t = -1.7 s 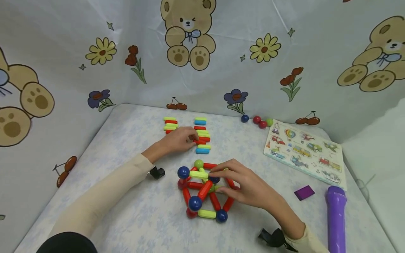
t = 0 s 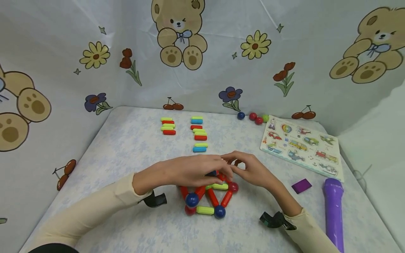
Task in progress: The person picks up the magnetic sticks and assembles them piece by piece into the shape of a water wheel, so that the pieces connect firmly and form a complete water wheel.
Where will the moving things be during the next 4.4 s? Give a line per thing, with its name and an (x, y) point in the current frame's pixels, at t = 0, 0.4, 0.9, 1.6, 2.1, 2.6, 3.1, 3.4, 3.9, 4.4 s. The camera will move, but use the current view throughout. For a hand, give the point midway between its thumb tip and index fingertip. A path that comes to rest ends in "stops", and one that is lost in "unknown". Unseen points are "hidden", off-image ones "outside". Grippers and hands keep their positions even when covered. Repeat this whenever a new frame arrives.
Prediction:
red magnetic stick: (221, 176) (220, 180) (217, 184) stops
yellow-green magnetic stick: (201, 145) (201, 145) (201, 145) (201, 145) (197, 145) (199, 147) (227, 153) (228, 188) (222, 205) (219, 207)
left hand: (229, 183) (228, 194) (223, 190) (220, 190) (212, 179) (207, 178) (209, 182) stops
right hand: (227, 164) (227, 164) (226, 165) (210, 141) (200, 145) (202, 147) (229, 157) (230, 192) (226, 208) (250, 151)

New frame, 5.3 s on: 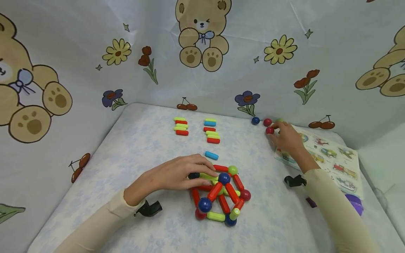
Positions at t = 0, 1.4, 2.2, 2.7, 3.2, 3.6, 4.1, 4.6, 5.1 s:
red magnetic ball: (270, 131) (243, 210) (238, 210) stops
light blue magnetic stick: (211, 155) (211, 155) (211, 155) (213, 154) (236, 168) (237, 177) stops
left hand: (215, 182) (223, 186) (219, 185) stops
right hand: (273, 132) (246, 214) (225, 155) (214, 156) (237, 170) (237, 179) (233, 162) (217, 141) (218, 147)

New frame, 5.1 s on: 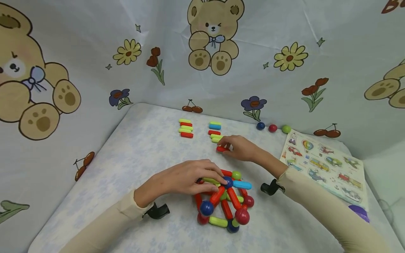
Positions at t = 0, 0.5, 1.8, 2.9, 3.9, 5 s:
red magnetic stick: (222, 149) (251, 168) (253, 197) stops
dark blue magnetic ball: (261, 126) (261, 126) (261, 126) (261, 141) (261, 190) (261, 189)
left hand: (223, 189) (225, 188) (224, 189) (224, 189) (229, 187) (212, 162)
right hand: (223, 150) (252, 168) (269, 157) (263, 141) (261, 190) (256, 185)

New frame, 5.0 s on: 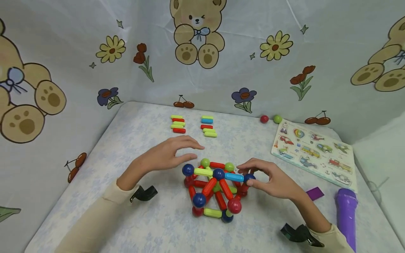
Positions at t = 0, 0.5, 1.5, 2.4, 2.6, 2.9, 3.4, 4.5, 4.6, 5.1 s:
red magnetic stick: (179, 131) (180, 131) (190, 167) (197, 183) (197, 182) (200, 185) stops
yellow-green magnetic stick: (211, 134) (211, 134) (211, 134) (211, 134) (211, 134) (211, 134) (211, 134) (208, 133) (210, 137) (218, 190)
left hand: (202, 156) (185, 136) (189, 169) (197, 192) (197, 192) (190, 169) (200, 137) (210, 138) (214, 142) (224, 195)

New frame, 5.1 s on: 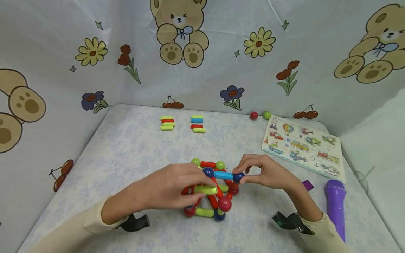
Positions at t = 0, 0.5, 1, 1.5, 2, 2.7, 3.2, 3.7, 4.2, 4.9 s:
yellow-green magnetic stick: (206, 190) (207, 202) (211, 204) (207, 202) stops
yellow-green magnetic stick: (199, 130) (199, 130) (199, 130) (199, 130) (199, 130) (200, 133) (215, 139) (235, 187) (233, 194) (232, 189)
left hand: (211, 194) (212, 205) (214, 207) (208, 163) (204, 133) (205, 135) (219, 144) (238, 188) (235, 197) (228, 178)
right hand: (240, 179) (240, 179) (240, 179) (240, 179) (240, 179) (240, 179) (244, 175) (256, 165) (254, 165) (244, 174)

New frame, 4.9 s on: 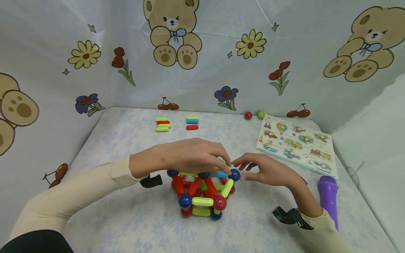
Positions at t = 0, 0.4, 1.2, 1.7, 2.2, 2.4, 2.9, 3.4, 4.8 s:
magnetic stick-and-ball wheel structure: (202, 189) (202, 189) (204, 182) (206, 157) (206, 155) (207, 151) (209, 147) (210, 147) (208, 159)
red magnetic stick: (211, 187) (211, 187) (213, 182) (214, 153) (214, 151) (215, 152) (215, 159) (216, 161) hidden
yellow-green magnetic stick: (216, 211) (216, 211) (218, 205) (219, 173) (218, 171) (219, 171) hidden hidden hidden
red magnetic ball: (220, 202) (220, 202) (222, 197) (221, 165) (221, 163) (222, 165) (221, 171) (221, 173) (216, 185)
light blue magnetic stick: (220, 174) (220, 174) (221, 169) (220, 144) (220, 141) (222, 142) (224, 146) (225, 150) (222, 178)
dark blue magnetic ball: (234, 175) (234, 175) (235, 170) (233, 144) (233, 142) (235, 143) (239, 148) (240, 152) (237, 178)
red magnetic stick: (178, 186) (178, 186) (179, 179) (185, 151) (186, 148) (186, 150) (186, 154) (186, 158) hidden
yellow-green magnetic stick: (202, 202) (202, 202) (205, 196) (207, 164) (206, 161) (208, 164) (207, 169) (207, 171) (204, 183)
yellow-green magnetic stick: (227, 188) (227, 188) (229, 183) (227, 154) (227, 152) (228, 154) (229, 159) (230, 162) (225, 183)
left hand: (223, 177) (178, 157) (185, 180) (189, 155) (191, 151) (189, 149) (191, 146) (189, 144) (185, 154)
right hand: (239, 172) (233, 181) (226, 182) (227, 157) (226, 153) (229, 151) (232, 149) (234, 148) (236, 162)

